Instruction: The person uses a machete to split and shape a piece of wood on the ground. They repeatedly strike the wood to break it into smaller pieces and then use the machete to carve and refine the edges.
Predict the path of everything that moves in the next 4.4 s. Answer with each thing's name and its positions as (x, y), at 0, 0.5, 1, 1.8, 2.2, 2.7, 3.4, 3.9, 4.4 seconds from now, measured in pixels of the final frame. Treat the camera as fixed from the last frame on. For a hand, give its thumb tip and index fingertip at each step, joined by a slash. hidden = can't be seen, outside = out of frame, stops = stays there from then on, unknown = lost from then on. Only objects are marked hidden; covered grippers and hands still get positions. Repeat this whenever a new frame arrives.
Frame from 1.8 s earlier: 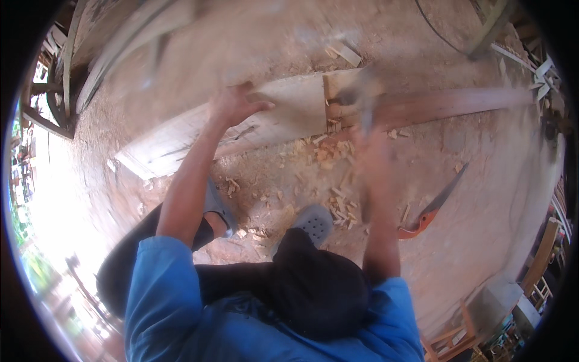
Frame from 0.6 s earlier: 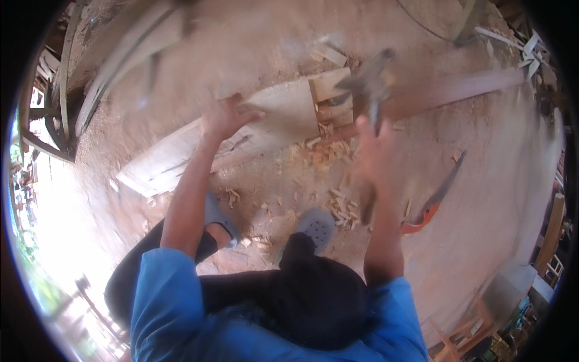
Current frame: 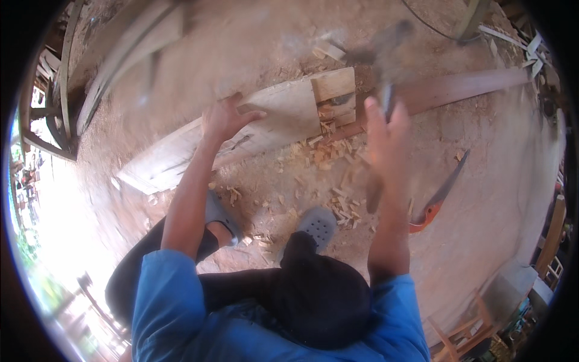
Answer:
pale wooden plank with notched end: (244, 128) (245, 128) (243, 128) (245, 129) (243, 128) (242, 126) (242, 126) (242, 122) (220, 84)
hatchet with wooden handle: (386, 107) (393, 115) (383, 143) (383, 145) (381, 141) (365, 142) (402, 146) (391, 143) (391, 143)
left hand: (263, 116)/(240, 102) (261, 115)/(238, 99) (264, 118)/(240, 103) (260, 119)/(233, 101) (261, 117)/(232, 100) (260, 114)/(236, 96) (269, 161)/(265, 113) (264, 155)/(269, 107) (247, 75)/(235, 60)
right hand: (367, 112)/(375, 116) (372, 117)/(377, 125) (385, 131)/(376, 137) (370, 134)/(358, 144) (372, 129)/(357, 136) (363, 133)/(351, 141) (399, 156)/(412, 143) (421, 207)/(429, 208) (428, 220)/(424, 217)

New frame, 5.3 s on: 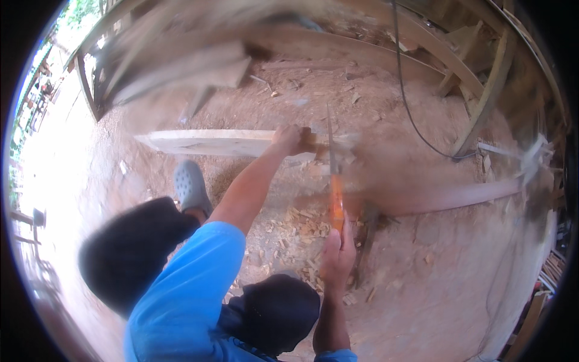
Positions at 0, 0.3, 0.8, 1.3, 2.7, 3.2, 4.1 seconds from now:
hand saw with orange handle: (337, 186) (325, 185) (312, 156) (313, 149) (314, 146) (315, 148) (313, 137)
left hand: (316, 152)/(304, 136) (318, 150)/(305, 134) (319, 148)/(308, 135) (320, 147)/(307, 134) (325, 125)/(318, 126) (319, 127)/(315, 129) (319, 124)/(319, 123)
right hand: (334, 232)/(343, 215) (328, 230)/(338, 213) (329, 210)/(340, 194) (329, 211)/(339, 197) (331, 202)/(341, 189) (333, 204)/(340, 191) (327, 177)/(334, 168)

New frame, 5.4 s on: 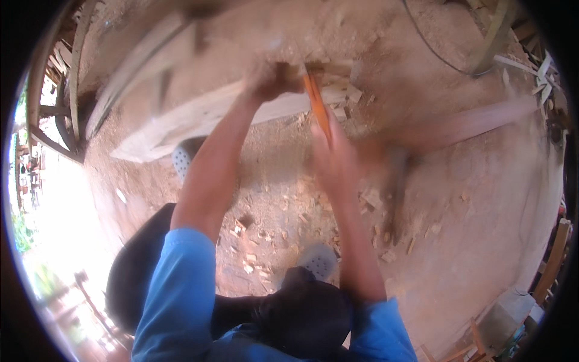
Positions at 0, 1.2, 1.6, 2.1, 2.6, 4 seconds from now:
pale wooden plank with notched end: (228, 107) (230, 104) (232, 101) (229, 102) (229, 104) (243, 105)
hand saw with orange handle: (314, 95) (339, 184) (334, 171) (334, 181) (324, 142) (302, 77)
left hand: (306, 94)/(291, 70) (301, 88)/(289, 67) (296, 86)/(289, 68) (301, 84)/(287, 68) (298, 88)/(287, 74) (292, 79)/(284, 67)
right hand: (319, 135)/(329, 114) (338, 222)/(348, 192) (332, 216)/(348, 183) (329, 217)/(345, 183) (326, 181)/(336, 149) (301, 130)/(310, 114)

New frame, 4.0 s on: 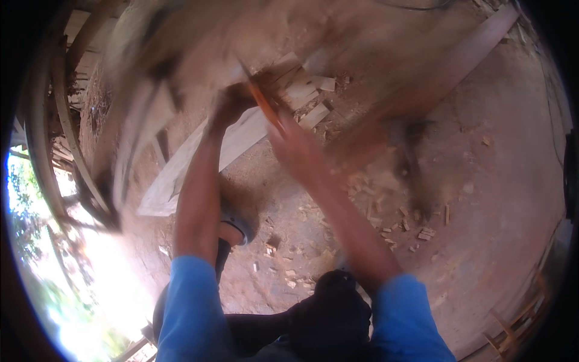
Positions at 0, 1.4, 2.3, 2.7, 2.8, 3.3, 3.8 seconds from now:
hand saw with orange handle: (259, 96) (258, 94) (259, 98) (266, 108) (270, 118) (265, 100) (291, 145)
right hand: (277, 146)/(284, 125) (271, 132)/(278, 106) (271, 125)/(280, 113) (264, 131)/(274, 108) (284, 161)/(292, 133) (274, 127)/(279, 103) (311, 198)/(316, 166)

